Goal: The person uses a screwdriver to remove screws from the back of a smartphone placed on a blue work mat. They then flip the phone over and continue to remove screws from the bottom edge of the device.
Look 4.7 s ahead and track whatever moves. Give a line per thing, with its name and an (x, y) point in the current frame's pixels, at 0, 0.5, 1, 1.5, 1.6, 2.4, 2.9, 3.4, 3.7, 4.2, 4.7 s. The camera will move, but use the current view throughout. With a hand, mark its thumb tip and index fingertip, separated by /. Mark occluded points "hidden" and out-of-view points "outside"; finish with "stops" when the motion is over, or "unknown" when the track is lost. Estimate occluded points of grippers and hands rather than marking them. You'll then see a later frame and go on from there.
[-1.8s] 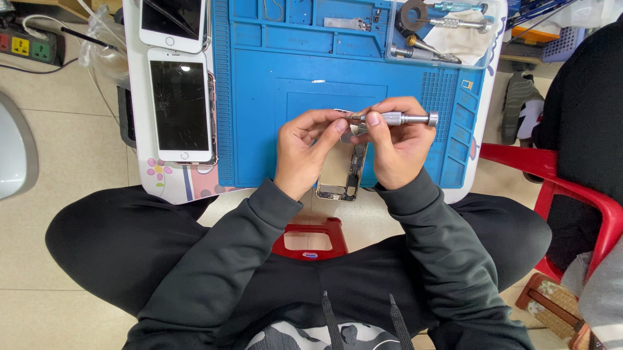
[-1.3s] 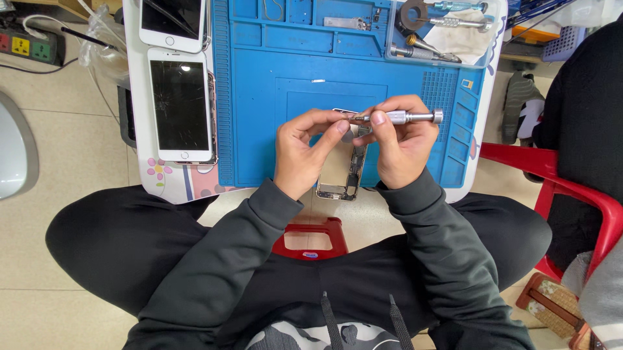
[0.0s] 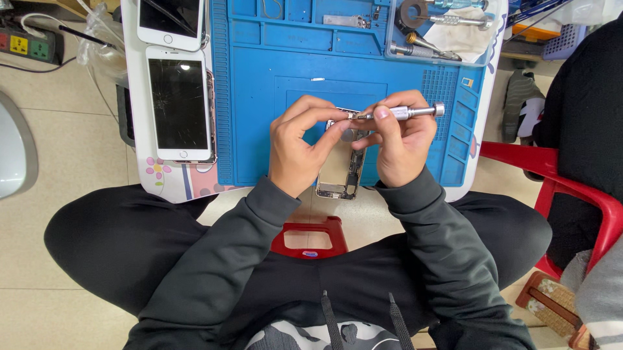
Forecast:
silver precision screwdriver: (400, 113) (399, 114) (397, 113) (382, 103) (378, 103) (366, 106) (362, 108) (360, 108) (354, 110) hidden hidden
left hand: (346, 121)/(348, 116) (346, 120)/(346, 117) (348, 121)/(348, 108) (333, 149)/(325, 117) (335, 149)/(329, 116) (335, 150)/(332, 119) (337, 149)/(333, 118) (336, 151)/(333, 117) (335, 156)/(332, 119) (331, 182)/(343, 163) (336, 185)/(347, 172)
right hand: (381, 107)/(382, 107) (378, 109)/(380, 108) (379, 107)/(380, 107) (361, 96)/(363, 96) (356, 99)/(360, 99) (350, 102)/(350, 103) (346, 104)/(347, 104) (341, 105)/(372, 68) (355, 104)/(351, 104) (344, 96)/(341, 95) (347, 90)/(345, 86)

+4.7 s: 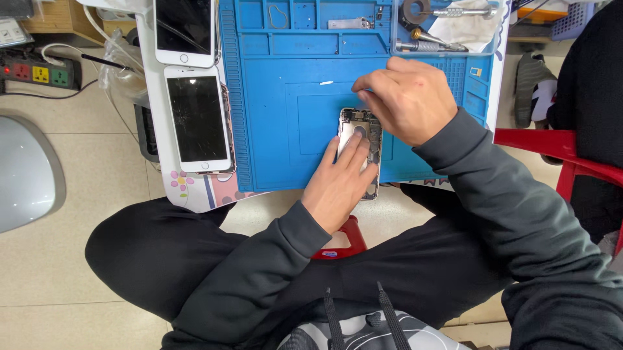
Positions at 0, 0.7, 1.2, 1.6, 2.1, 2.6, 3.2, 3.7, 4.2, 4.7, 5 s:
silver precision screwdriver: hidden (366, 100) (364, 100) hidden hidden hidden (371, 97) (443, 96) (433, 94) (402, 113) (384, 145)
opened gold phone housing: (359, 153) (361, 153) (359, 152) (358, 153) (359, 153) (360, 153) (360, 152) (364, 153) (380, 155) (376, 163) (346, 155)
left hand: (356, 183)/(365, 169) (356, 191)/(373, 166) (354, 181)/(366, 168) (352, 203)/(359, 164) (357, 204)/(359, 152) (357, 205)/(361, 151) (358, 206)/(364, 153) (350, 204)/(366, 151) (349, 192)/(368, 176) (352, 168)/(365, 168) (336, 147)/(346, 149)
right hand: (361, 90)/(360, 86) (371, 83)/(355, 80) (362, 84)/(353, 78) (365, 90)/(354, 91) (360, 96)/(358, 85) (356, 97)/(365, 88) (362, 101)/(367, 86) (427, 94)/(441, 80) (428, 93)/(422, 109) (402, 116)/(388, 106) (369, 168)/(354, 128)

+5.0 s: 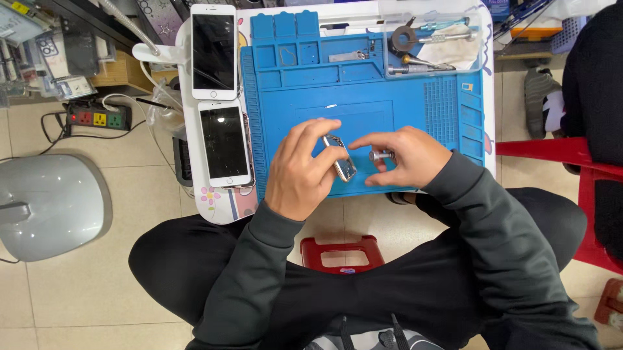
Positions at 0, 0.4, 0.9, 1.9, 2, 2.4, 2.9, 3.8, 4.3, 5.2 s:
silver precision screwdriver: (381, 155) (370, 143) (368, 131) (365, 86) (360, 84) (351, 82) (346, 84) (345, 85) (347, 86) (393, 91)
opened gold phone housing: (339, 158) (346, 160) (338, 135) (350, 146) (352, 148) (353, 151) (356, 153) (355, 153) (354, 151) (347, 151)
left hand: (335, 156)/(342, 156) (341, 148)/(361, 158) (339, 134)/(345, 122) (353, 146)/(357, 142) (354, 147)/(358, 144) (348, 148)/(359, 139) (351, 151)/(360, 142) (349, 152)/(358, 143) (350, 149)/(361, 139) (345, 151)/(352, 145)
right hand: (369, 176)/(353, 142) (353, 152)/(354, 149) (349, 136)/(347, 131) (373, 79)/(361, 79) (369, 78)/(357, 77) (358, 75)/(347, 75) (353, 79)/(343, 79) (351, 80)/(340, 79) (354, 79)/(343, 79) (399, 62)/(384, 89)

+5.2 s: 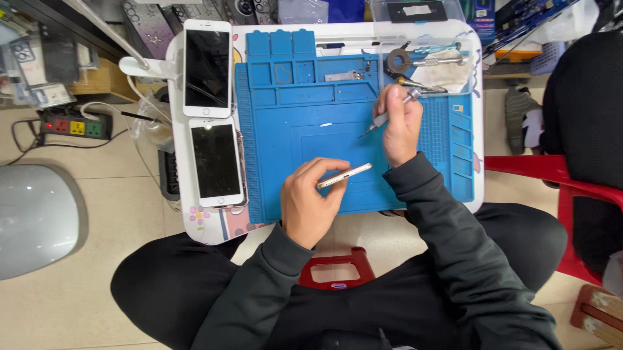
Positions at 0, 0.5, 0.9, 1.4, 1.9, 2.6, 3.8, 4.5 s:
silver precision screwdriver: (387, 115) (326, 110) (320, 118) (309, 119) (300, 124) hidden (385, 172) (371, 181)
opened gold phone housing: (345, 176) (352, 180) (348, 171) (365, 184) (365, 189) (365, 196) (352, 170) (346, 167)
left hand: (342, 175)/(350, 171) (350, 181)/(357, 175) (345, 170)/(356, 166) (362, 182)/(373, 177) (367, 182)/(375, 182) (371, 186)/(377, 190) (355, 185)/(366, 174) (359, 173)/(363, 175)
right hand: (394, 87)/(379, 112) (323, 118)/(324, 110) (327, 119)/(331, 109) (324, 121)/(329, 117) (316, 106)/(320, 121) (313, 112)/(322, 118) (384, 175)/(384, 167) (366, 176)/(363, 177)

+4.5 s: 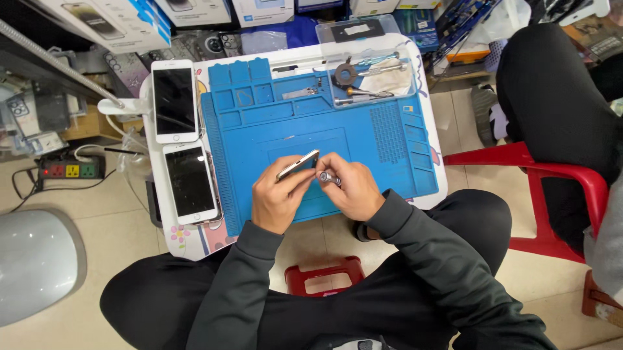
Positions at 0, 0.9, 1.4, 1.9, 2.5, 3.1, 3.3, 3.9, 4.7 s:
silver precision screwdriver: (329, 179) (332, 179) (332, 164) (338, 144) (335, 159) (381, 130) (380, 95) (367, 122) (367, 126)
opened gold phone housing: (298, 166) (290, 155) (310, 156) (311, 137) (309, 151) (307, 151) (303, 146) (303, 152) (300, 160)
left hand: (311, 170)/(314, 171) (295, 164)/(295, 171) (313, 181)/(309, 182) (301, 172)/(300, 174) (333, 137)/(335, 140) (308, 123)/(314, 124) (306, 119)/(310, 117) (322, 132)/(322, 130) (322, 143)/(321, 139)
right hand: (324, 175)/(321, 176) (319, 172)/(308, 171) (317, 157)/(312, 162) (322, 140)/(324, 144) (322, 158)/(329, 162) (385, 106)/(360, 124) (395, 84)/(371, 89) (358, 117)/(350, 122) (354, 121)/(353, 126)

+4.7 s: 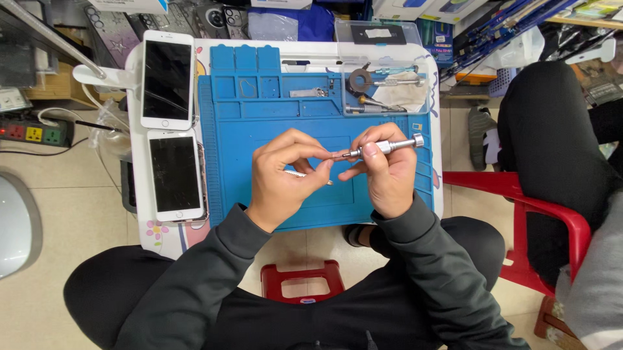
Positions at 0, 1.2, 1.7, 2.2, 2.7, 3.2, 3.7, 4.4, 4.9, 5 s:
silver precision screwdriver: (381, 148) (382, 146) (383, 144) (385, 143) (384, 141) (375, 141) (366, 144) (366, 144) (378, 133) (377, 135)
opened gold phone housing: (305, 176) (308, 176) (309, 172) (309, 171) (310, 168) (312, 168) (310, 170) (315, 167) (300, 156) (300, 155)
left hand: (331, 160)/(332, 158) (335, 157)/(337, 156) (338, 155)/(339, 152) (340, 155)/(339, 150) (342, 154)/(343, 149) (343, 152)/(342, 146) (341, 156)/(341, 149) (344, 156)/(343, 145) (298, 149)/(310, 132) (298, 146)/(313, 128)
right hand: (369, 142)/(365, 144) (369, 140)/(366, 141) (372, 137)/(367, 139) (376, 135)/(369, 137) (376, 135)/(369, 138) (372, 134)/(360, 137) (366, 136)/(354, 140) (364, 137)/(351, 141) (381, 124)/(368, 129) (379, 126)/(366, 131)

